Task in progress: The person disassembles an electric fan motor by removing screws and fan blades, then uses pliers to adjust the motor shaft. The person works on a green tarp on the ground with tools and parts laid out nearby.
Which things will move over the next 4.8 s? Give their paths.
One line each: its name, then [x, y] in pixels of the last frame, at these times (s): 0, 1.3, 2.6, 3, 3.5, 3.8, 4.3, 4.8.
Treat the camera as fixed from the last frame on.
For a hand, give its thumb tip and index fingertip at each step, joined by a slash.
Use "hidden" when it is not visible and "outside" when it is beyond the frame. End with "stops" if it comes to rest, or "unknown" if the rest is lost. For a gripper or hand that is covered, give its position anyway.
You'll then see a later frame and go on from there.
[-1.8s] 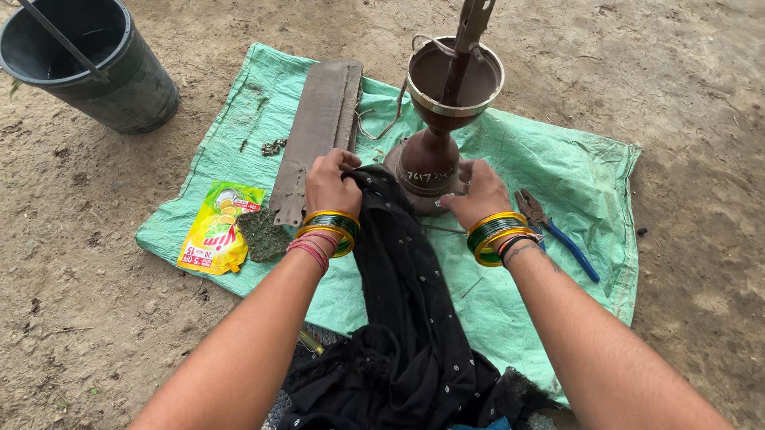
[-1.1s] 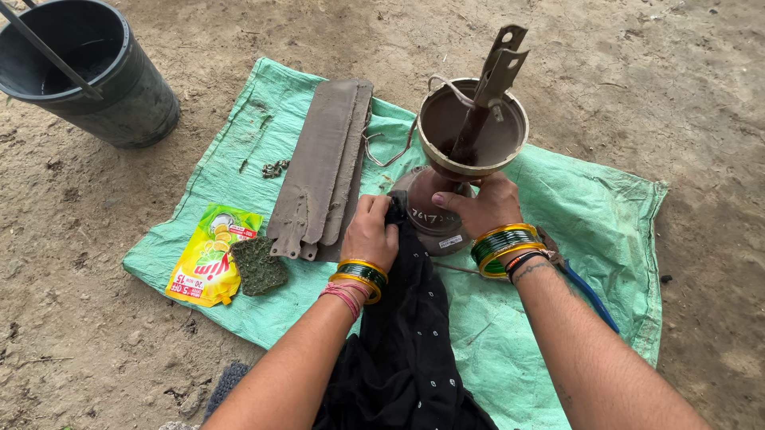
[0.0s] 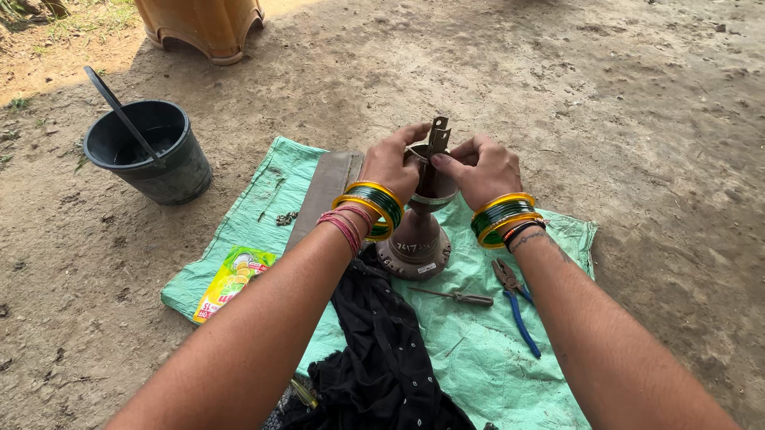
brown fan motor with downrod and canopy: [421, 213] [426, 213] [428, 207] [434, 206] [445, 203] [445, 202] [430, 208] [410, 203]
blue-handled pliers: [515, 295] [515, 295] [515, 295] [515, 295] [522, 290] [510, 283] [507, 213] [472, 212]
left hand: [416, 157]/[424, 125] [429, 150]/[433, 138] [435, 147]/[444, 136] [435, 150]/[444, 140] [436, 141]/[442, 129] [434, 138]/[441, 126] [433, 146]/[440, 135] [434, 146]/[440, 133]
right hand: [438, 164]/[457, 156] [451, 150]/[450, 150] [460, 153]/[461, 158] [489, 176]/[494, 168] [525, 307]/[540, 290] [503, 299]/[514, 300] [516, 223]/[496, 225] [492, 220]/[476, 227]

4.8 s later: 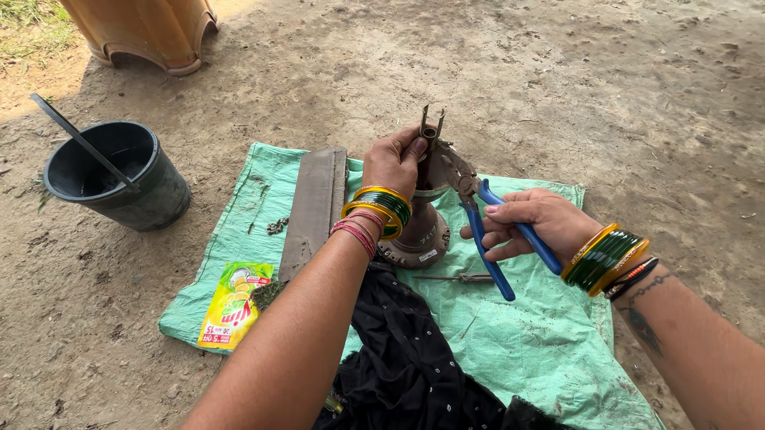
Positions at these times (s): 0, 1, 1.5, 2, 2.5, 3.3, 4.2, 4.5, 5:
brown fan motor with downrod and canopy: [418, 203] [411, 202] [413, 202] [414, 199] [421, 171] [421, 171] [421, 171] [432, 201] [424, 197]
blue-handled pliers: [480, 203] [463, 190] [475, 169] [448, 171] [473, 182] [477, 149] [489, 172] [507, 196] [495, 195]
left hand: [423, 142]/[426, 129] [427, 138]/[429, 125] [425, 137]/[430, 126] [426, 135]/[430, 128] [458, 145]/[442, 172] [463, 145]/[476, 189] [464, 163]/[460, 176] [422, 126]/[414, 104] [428, 135]/[425, 125]
right hand: [493, 207]/[477, 216] [461, 177]/[467, 187] [481, 145]/[491, 156] [456, 197]/[465, 210] [480, 172]/[474, 190] [483, 185]/[492, 189] [501, 195]/[499, 189] [516, 219]/[511, 207] [519, 215]/[510, 209]

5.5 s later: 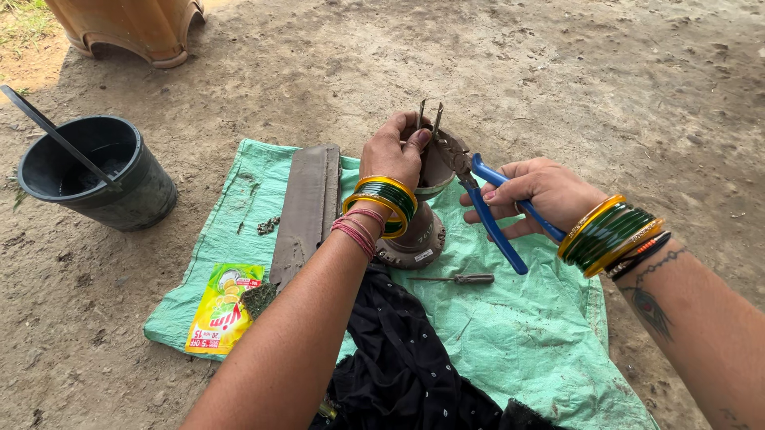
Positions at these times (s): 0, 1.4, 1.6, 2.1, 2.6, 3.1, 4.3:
blue-handled pliers: [477, 180] [462, 183] [457, 186] [462, 177] [471, 194] [494, 190] [486, 187]
right hand: [487, 191]/[475, 194] [454, 212]/[446, 207] [455, 215]/[443, 208] [470, 214]/[460, 207] [488, 214]/[491, 204] [492, 199]/[487, 213] [460, 212]/[497, 223]

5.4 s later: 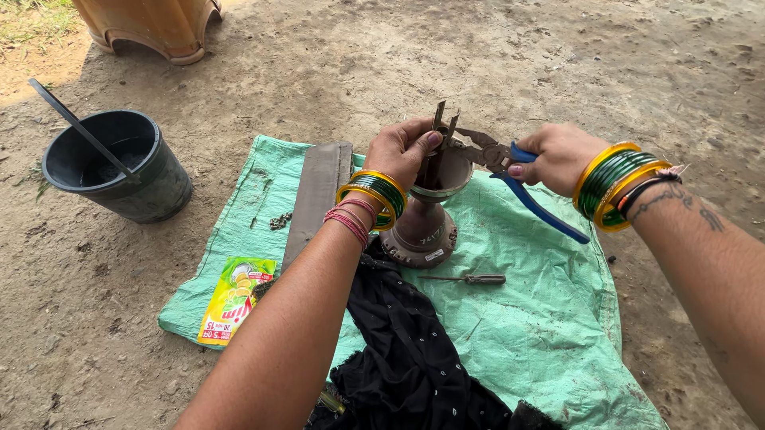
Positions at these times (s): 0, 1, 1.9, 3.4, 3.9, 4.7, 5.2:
brown fan motor with downrod and canopy: [427, 201] [458, 197] [476, 226] [466, 195] stops
blue-handled pliers: [510, 164] [511, 174] [509, 169] [541, 161] [526, 165] [540, 168] [523, 168]
left hand: [438, 136]/[442, 126] [450, 146]/[437, 156] [487, 132]/[480, 146] [532, 131]/[525, 155] [522, 129]/[517, 142] [539, 152]/[519, 158] [525, 143]/[496, 177]
right hand: [507, 171]/[519, 165] [504, 186]/[517, 189] [547, 189]/[520, 212] [552, 215]/[584, 144] [557, 193]/[564, 219] [565, 206]/[554, 203] [557, 183]/[542, 190]

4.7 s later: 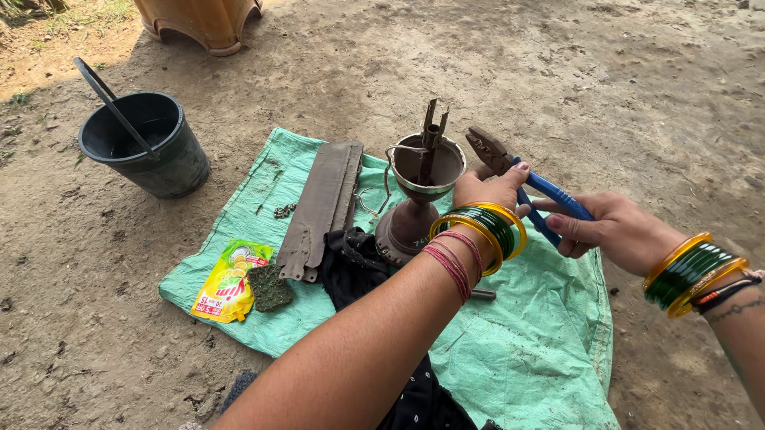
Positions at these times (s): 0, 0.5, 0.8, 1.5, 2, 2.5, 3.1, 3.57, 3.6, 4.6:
blue-handled pliers: [527, 182] [508, 178] [508, 182] [511, 169] [519, 167] [512, 188] [513, 188] [510, 177] [510, 176] [495, 188]
left hand: [526, 165]/[509, 170] [508, 153]/[481, 185] [517, 161]/[474, 191] [513, 160]/[482, 176] [519, 142]/[493, 160] [515, 162]/[480, 192] [518, 159]/[485, 188] [516, 145]/[482, 173] [516, 145]/[482, 172] [436, 128]/[433, 125]
right hand: [545, 223]/[540, 219] [540, 197]/[528, 204] [535, 209]/[521, 207] [539, 189]/[529, 185] [553, 190]/[543, 170] [544, 213]/[527, 206] [547, 212]/[534, 210] [546, 197]/[545, 207] [544, 196]/[545, 207] [511, 219]/[518, 223]

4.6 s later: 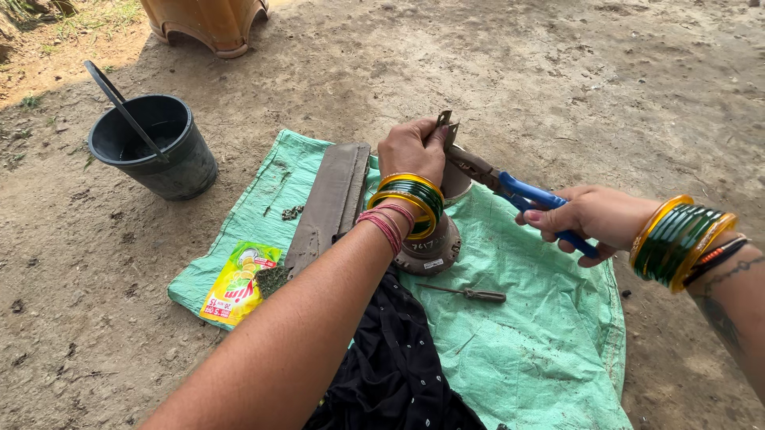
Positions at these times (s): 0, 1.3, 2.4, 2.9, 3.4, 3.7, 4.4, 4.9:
blue-handled pliers: [508, 188] [529, 168] [534, 230] [480, 273] stops
left hand: [446, 126]/[443, 124] [484, 139]/[498, 128] [458, 103]/[450, 81] [455, 102]/[457, 120] [455, 108]/[448, 128] stops
right hand: [523, 218]/[530, 222] [550, 203]/[556, 192] [536, 272]/[570, 273] [493, 151]/[493, 155] [462, 139]/[463, 136] [464, 138]/[462, 133] [463, 135]/[465, 151] [456, 148]/[463, 154]

